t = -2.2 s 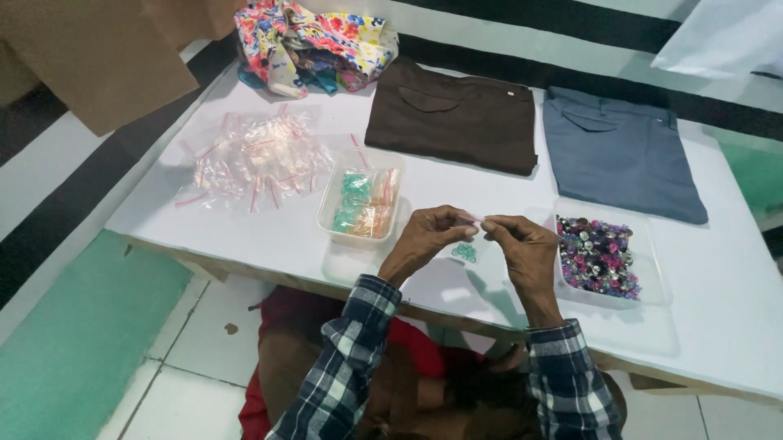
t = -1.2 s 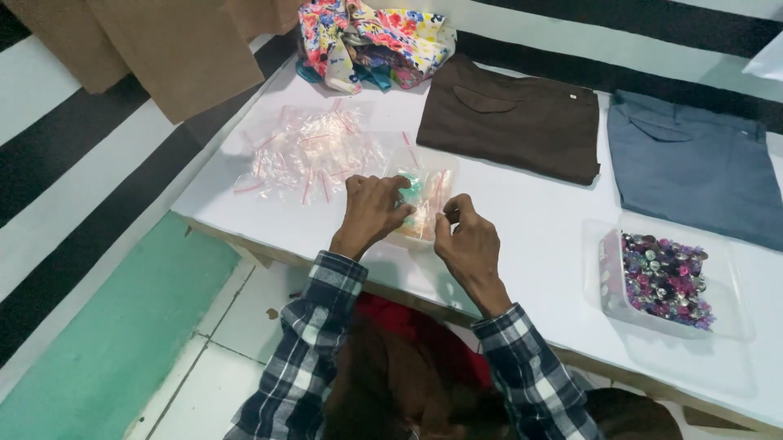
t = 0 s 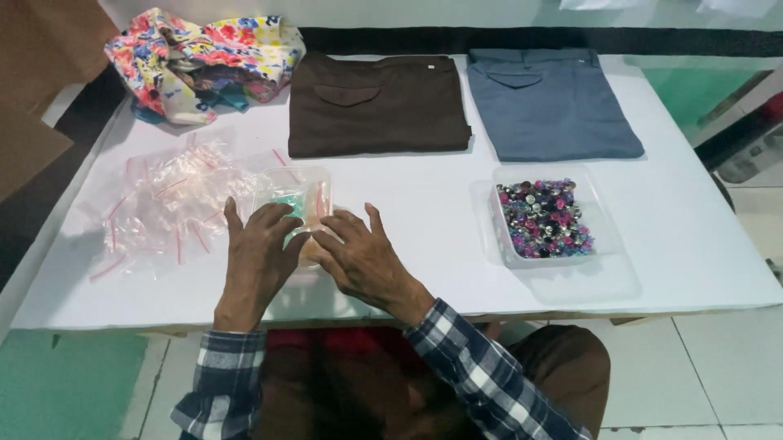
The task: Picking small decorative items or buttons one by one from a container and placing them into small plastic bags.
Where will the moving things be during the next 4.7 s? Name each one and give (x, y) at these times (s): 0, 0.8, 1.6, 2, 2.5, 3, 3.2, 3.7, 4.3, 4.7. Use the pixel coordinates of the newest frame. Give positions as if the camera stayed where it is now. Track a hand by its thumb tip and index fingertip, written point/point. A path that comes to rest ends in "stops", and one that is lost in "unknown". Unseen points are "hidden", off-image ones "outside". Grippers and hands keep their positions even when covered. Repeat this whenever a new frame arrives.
small teal button: hidden hidden hidden hidden hidden hidden hidden (516, 196) (417, 226) (418, 227)
small teal button: hidden hidden hidden hidden hidden hidden hidden (525, 204) (425, 226) hidden
left hand: (308, 236)/(300, 225) (501, 208)/(509, 204) (520, 207)/(525, 211) (526, 214)/(532, 211) (542, 219)/(543, 220) (564, 204)/(570, 198) (563, 204)/(570, 195) (522, 204)/(522, 190) (418, 232)/(417, 224) (430, 224)/(427, 208)
right hand: (313, 257)/(316, 236) (509, 213)/(500, 201) (581, 205)/(556, 202) (561, 227)/(559, 222) (577, 205)/(562, 198) (577, 205)/(571, 188) (575, 206)/(570, 190) (527, 208)/(529, 193) (426, 226)/(425, 210) (455, 244)/(453, 229)

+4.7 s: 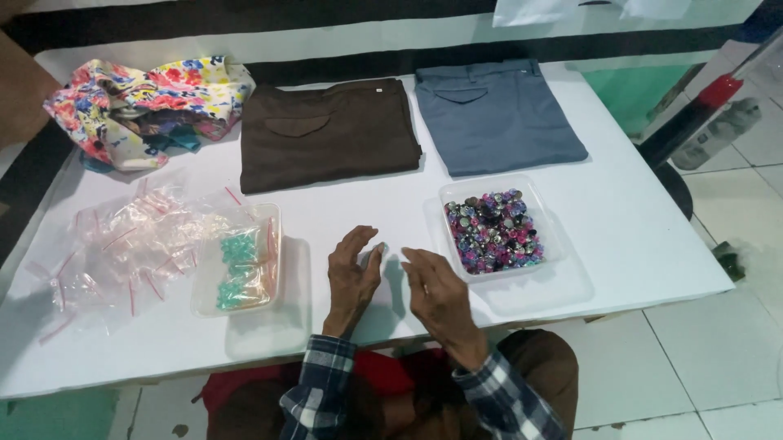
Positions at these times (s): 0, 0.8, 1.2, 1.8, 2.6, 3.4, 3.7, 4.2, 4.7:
small teal button: hidden hidden hidden hidden hidden (408, 233) (374, 262) (377, 256) hidden
small teal button: hidden hidden hidden hidden hidden (417, 237) (391, 258) (388, 252) hidden
left hand: (381, 247)/(377, 231) (453, 218)/(457, 213) (486, 211)/(489, 204) (467, 208)/(469, 195) (468, 212)/(468, 198) (413, 241)/(405, 226) (372, 263)/(370, 258) (380, 262)/(373, 247) (386, 254)/(379, 237)
right hand: (405, 265)/(401, 251) (484, 226)/(481, 217) (492, 216)/(481, 206) (476, 210)/(481, 210) (486, 216)/(481, 202) (422, 244)/(412, 233) (394, 260)/(392, 252) (389, 259)/(391, 240) (393, 270)/(389, 252)

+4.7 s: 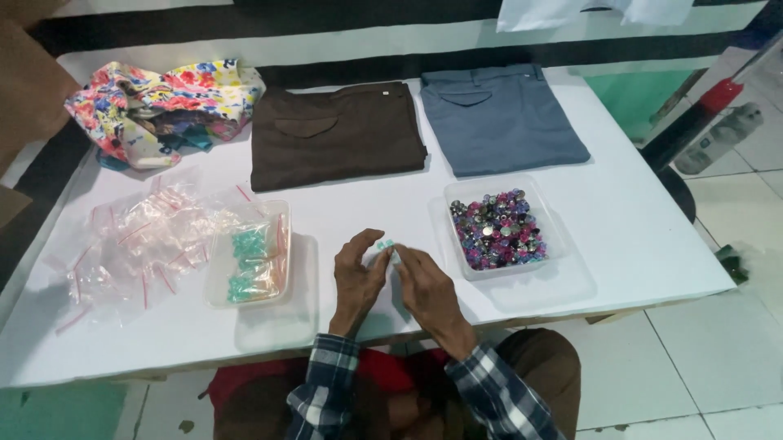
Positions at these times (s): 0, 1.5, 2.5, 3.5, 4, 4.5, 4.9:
left hand: (389, 250)/(383, 233) (460, 221)/(473, 217) (461, 223)/(474, 214) (460, 223)/(473, 219) (461, 224)/(474, 215) (477, 223)/(485, 210) (480, 214)/(486, 201)
right hand: (396, 266)/(393, 247) (511, 219)/(510, 213) (504, 212)/(496, 207) (498, 229)/(496, 225) (498, 230)/(492, 225) (489, 217)/(479, 217) (503, 233)/(487, 231)

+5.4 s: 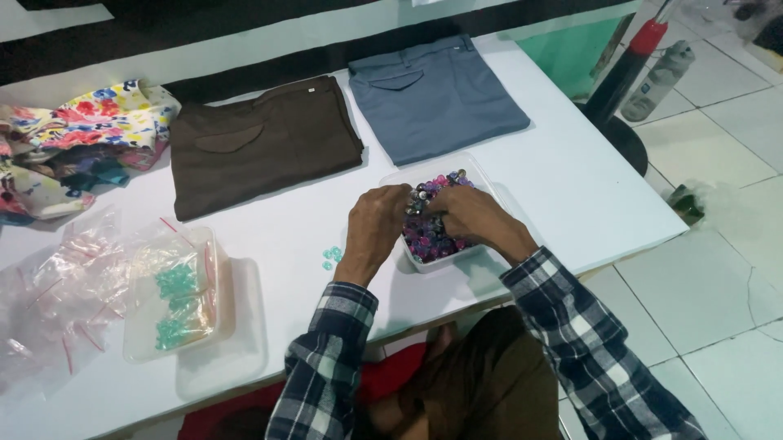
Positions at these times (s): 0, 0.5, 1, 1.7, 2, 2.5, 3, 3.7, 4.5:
small teal button: hidden hidden hidden (401, 198) (342, 227) (324, 268) stops
small teal button: hidden hidden hidden (409, 201) (358, 230) (335, 264) stops
left hand: (405, 201)/(409, 190) (398, 197)/(402, 184) (399, 200)/(403, 188) (398, 205)/(401, 190) (343, 234)/(335, 221) (321, 274)/(317, 265) (327, 274)/(310, 256) (399, 222)/(409, 209) (395, 217)/(404, 209)
right hand: (447, 214)/(420, 213) (459, 211)/(457, 208) (436, 208)/(432, 208) (411, 209)/(401, 193) (355, 239)/(346, 225) (331, 267)/(335, 257) (332, 276)/(331, 255) (429, 227)/(424, 225) (422, 220)/(420, 216)

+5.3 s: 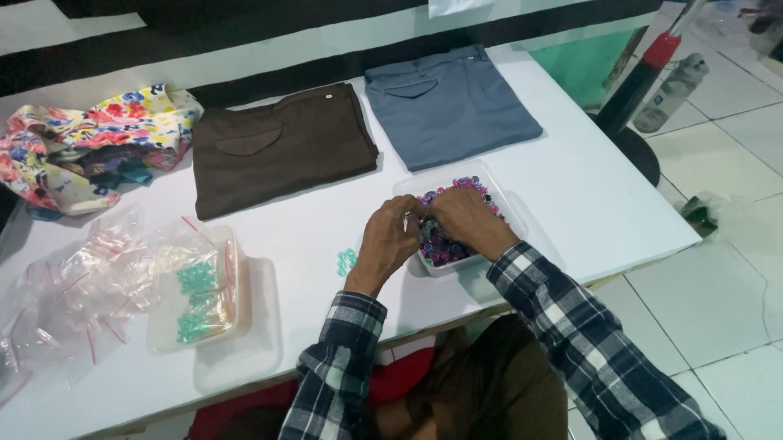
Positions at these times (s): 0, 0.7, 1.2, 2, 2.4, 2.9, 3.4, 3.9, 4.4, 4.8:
small teal button: hidden hidden hidden hidden hidden (333, 253) (337, 279) (334, 282) hidden hidden
small teal button: hidden hidden hidden hidden hidden (367, 259) (350, 273) (350, 276) hidden hidden
left hand: (413, 220)/(425, 216) (411, 217)/(423, 213) (424, 217)/(429, 204) (420, 218)/(425, 204) (422, 217)/(427, 201) (344, 254)/(333, 243) (340, 285)/(332, 272) (336, 289)/(327, 274) (351, 279)/(345, 266) (410, 230)/(414, 217)
right hand: (443, 214)/(444, 220) (434, 221)/(433, 218) (431, 210)/(426, 213) (442, 218)/(440, 214) (440, 208)/(435, 197) (362, 262)/(359, 254) (346, 279)/(351, 257) (351, 282)/(353, 257) (364, 286)/(360, 264) (463, 226)/(439, 223)

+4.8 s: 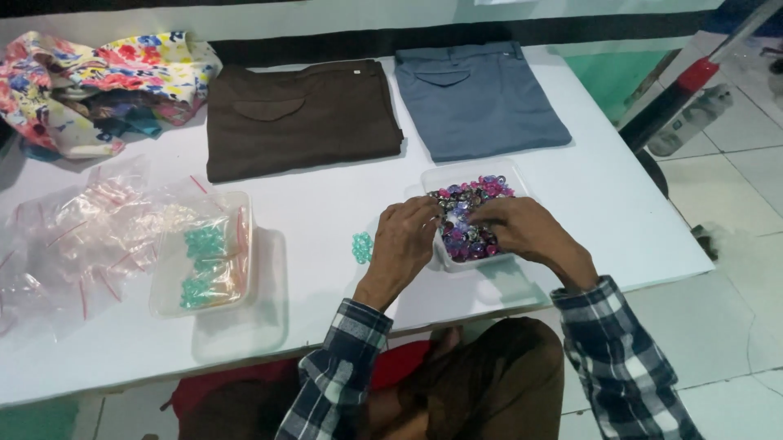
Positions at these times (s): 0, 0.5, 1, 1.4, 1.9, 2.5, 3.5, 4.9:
small teal button: hidden hidden hidden hidden hidden (435, 223) (354, 271) (351, 262)
small teal button: hidden hidden hidden hidden hidden (441, 212) (370, 267) (365, 255)
left hand: (437, 223)/(443, 210) (439, 218)/(446, 214) (441, 218)/(447, 215) (444, 221)/(450, 216) (445, 220)/(454, 218) (440, 229)/(437, 211) (355, 276)/(345, 263) (355, 272)/(344, 263)
right hand: (493, 225)/(467, 220) (481, 203)/(457, 199) (470, 210)/(450, 210) (458, 207)/(445, 202) (451, 210)/(443, 208) (439, 219)/(435, 204) (368, 273)/(378, 249) (365, 263)/(371, 241)

